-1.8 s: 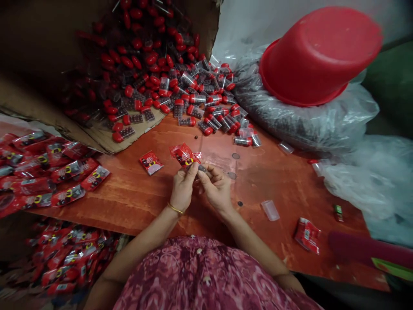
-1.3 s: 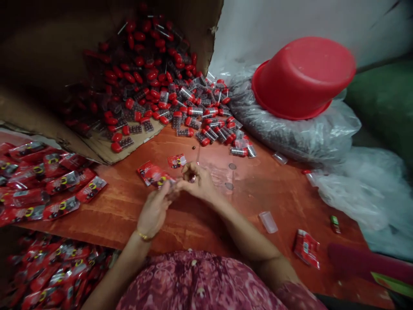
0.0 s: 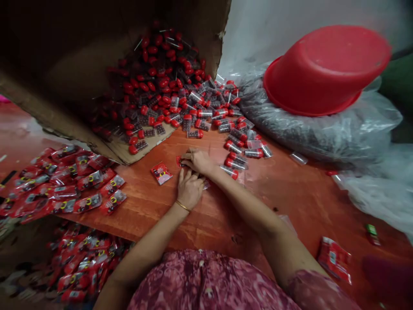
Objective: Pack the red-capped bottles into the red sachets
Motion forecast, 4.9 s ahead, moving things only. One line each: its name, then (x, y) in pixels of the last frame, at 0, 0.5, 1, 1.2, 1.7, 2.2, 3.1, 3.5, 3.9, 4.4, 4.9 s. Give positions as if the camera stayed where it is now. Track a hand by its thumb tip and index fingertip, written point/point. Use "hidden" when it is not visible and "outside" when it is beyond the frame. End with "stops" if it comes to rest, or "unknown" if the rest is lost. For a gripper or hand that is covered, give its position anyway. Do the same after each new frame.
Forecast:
clear capless bottle: (288, 224) (288, 224) (288, 224) (288, 224) (288, 224) (288, 224) hidden hidden (254, 188) (274, 185) hidden
left hand: (204, 182)/(206, 178) (204, 178)/(205, 176) (203, 179)/(205, 176) (202, 178)/(205, 175) (202, 178)/(202, 177) (201, 176)/(202, 175) (205, 184)/(204, 181) (205, 183)/(203, 177) (253, 200)/(244, 192) (263, 187)/(267, 186) (259, 191)/(268, 175)
right hand: (181, 159)/(181, 159) (304, 201)/(317, 196) (277, 188)/(276, 188) (275, 196)/(282, 192) (313, 197)/(326, 196) (296, 202)/(293, 202) (181, 151)/(182, 151) (197, 143)/(197, 147) (262, 174)/(260, 177) (280, 178)/(275, 181) (266, 189)/(266, 189)

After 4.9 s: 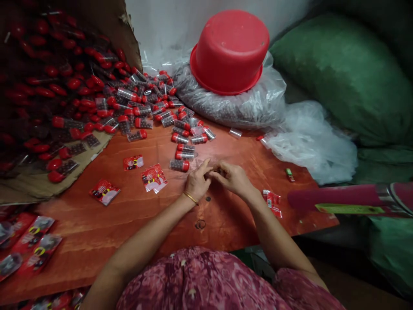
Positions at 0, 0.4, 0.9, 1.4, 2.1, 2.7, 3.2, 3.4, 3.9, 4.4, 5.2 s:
red sachet: (154, 178) (154, 178) (154, 178) (154, 178) (151, 183) (142, 177) (152, 169) (149, 174) (143, 178) (138, 186) (140, 193)
red-capped bottle: (179, 165) (179, 165) (179, 165) (179, 165) (179, 165) (179, 165) (179, 165) (179, 165) (179, 165) (187, 179) (164, 208)
left hand: (209, 176)/(212, 159) (209, 177)/(212, 159) (151, 178)/(150, 172) (153, 184)/(156, 181) (148, 180)/(152, 180) (143, 181)/(151, 182) (147, 180)/(142, 175) (140, 177)/(142, 176) (145, 179)/(145, 185) (145, 180)/(147, 184) (148, 185)/(151, 188)
right hand: (211, 173)/(212, 173) (210, 174)/(209, 167) (228, 150)/(239, 144) (165, 178)/(165, 172) (158, 186)/(159, 183) (152, 178)/(159, 188) (158, 168)/(165, 179) (154, 172)/(163, 182) (156, 174)/(159, 180) (183, 188)/(193, 174) (174, 204)/(181, 212)

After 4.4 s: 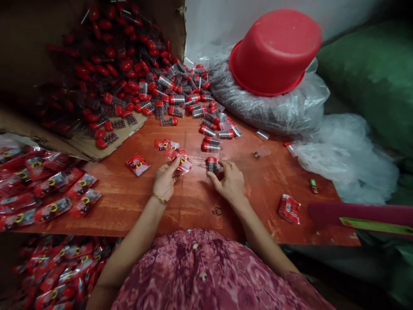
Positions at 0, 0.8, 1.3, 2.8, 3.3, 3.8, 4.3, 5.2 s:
red sachet: (179, 159) (183, 165) (186, 162) (161, 170) (53, 197) stops
red-capped bottle: (214, 165) (201, 182) (197, 174) hidden hidden hidden hidden hidden
red-capped bottle: (210, 147) (210, 147) (210, 147) (210, 147) (208, 156) stops
red sachet: hidden hidden hidden (168, 149) (168, 149) (167, 147) (185, 159) (178, 158)
left hand: (182, 158)/(179, 163) (185, 162)/(184, 166) (195, 168)/(190, 165) (173, 167)/(179, 169) (141, 166)/(143, 164) (174, 152)/(176, 150) (182, 166)/(177, 156) (183, 158)/(182, 166)
right hand: (208, 174)/(217, 164) (207, 182)/(209, 192) (203, 177)/(198, 180) (175, 167)/(180, 177) (207, 161)/(211, 154) (200, 157)/(199, 153) (193, 156)/(191, 162) (210, 162)/(212, 160)

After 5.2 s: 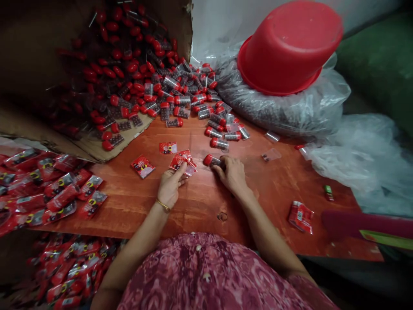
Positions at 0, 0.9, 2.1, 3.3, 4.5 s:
red-capped bottle: (213, 161) (202, 188) (200, 187) (191, 176) hidden
red sachet: (183, 162) (184, 173) (185, 177) (181, 168) (121, 178)
left hand: (189, 162)/(187, 169) (191, 168)/(192, 175) (194, 173)/(194, 174) (196, 170)/(195, 172) (124, 171)/(141, 175)
right hand: (216, 165)/(219, 162) (209, 187)/(204, 186) (210, 189)/(204, 185) (200, 180)/(197, 174) (200, 160)/(203, 155)

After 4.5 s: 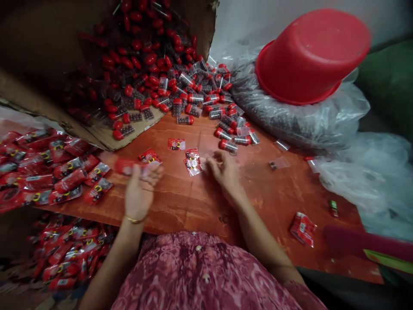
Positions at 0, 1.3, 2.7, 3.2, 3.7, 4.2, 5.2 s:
red-capped bottle: (228, 146) (228, 146) (228, 146) (222, 146) (215, 183) (218, 165) (219, 164)
red sachet: (193, 160) (198, 156) (197, 158) (194, 158) (199, 157) (200, 161) (203, 169)
left hand: (133, 161)/(149, 166) (190, 159)/(185, 149) (201, 160)/(200, 163) (194, 155)/(190, 161) (199, 160)/(194, 164) (200, 167)/(196, 167) (201, 167)/(198, 170)
right hand: (209, 159)/(211, 155) (202, 157)/(203, 165) (202, 160)/(202, 168) (217, 149)/(218, 143) (218, 186)/(215, 190) (215, 168)/(211, 164) (214, 180)/(210, 175)

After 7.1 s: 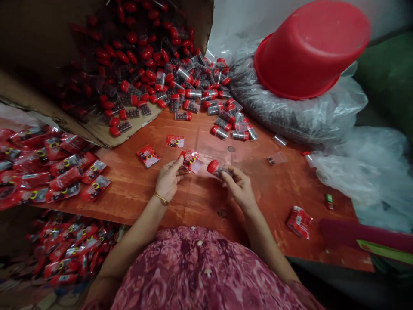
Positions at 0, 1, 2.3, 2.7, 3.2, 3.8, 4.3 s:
red-capped bottle: (218, 170) (208, 171) hidden hidden hidden hidden hidden
red sachet: (192, 161) (197, 160) (97, 156) stops
red-capped bottle: (219, 133) (219, 133) (206, 150) (207, 153) (208, 153) stops
red sachet: (148, 156) (148, 156) (148, 156) (150, 156) (169, 148) stops
left hand: (186, 156)/(184, 162) (207, 167)/(201, 164) (121, 160)/(129, 162) (151, 158)/(149, 151) (169, 148)/(170, 145) (183, 153)/(180, 150) (183, 153)/(180, 160)
right hand: (222, 173)/(220, 171) (213, 171)/(209, 172) (206, 154)/(205, 148) (205, 158)/(205, 150) (208, 158)/(208, 149) (187, 152)/(187, 162) (206, 150)/(207, 147)

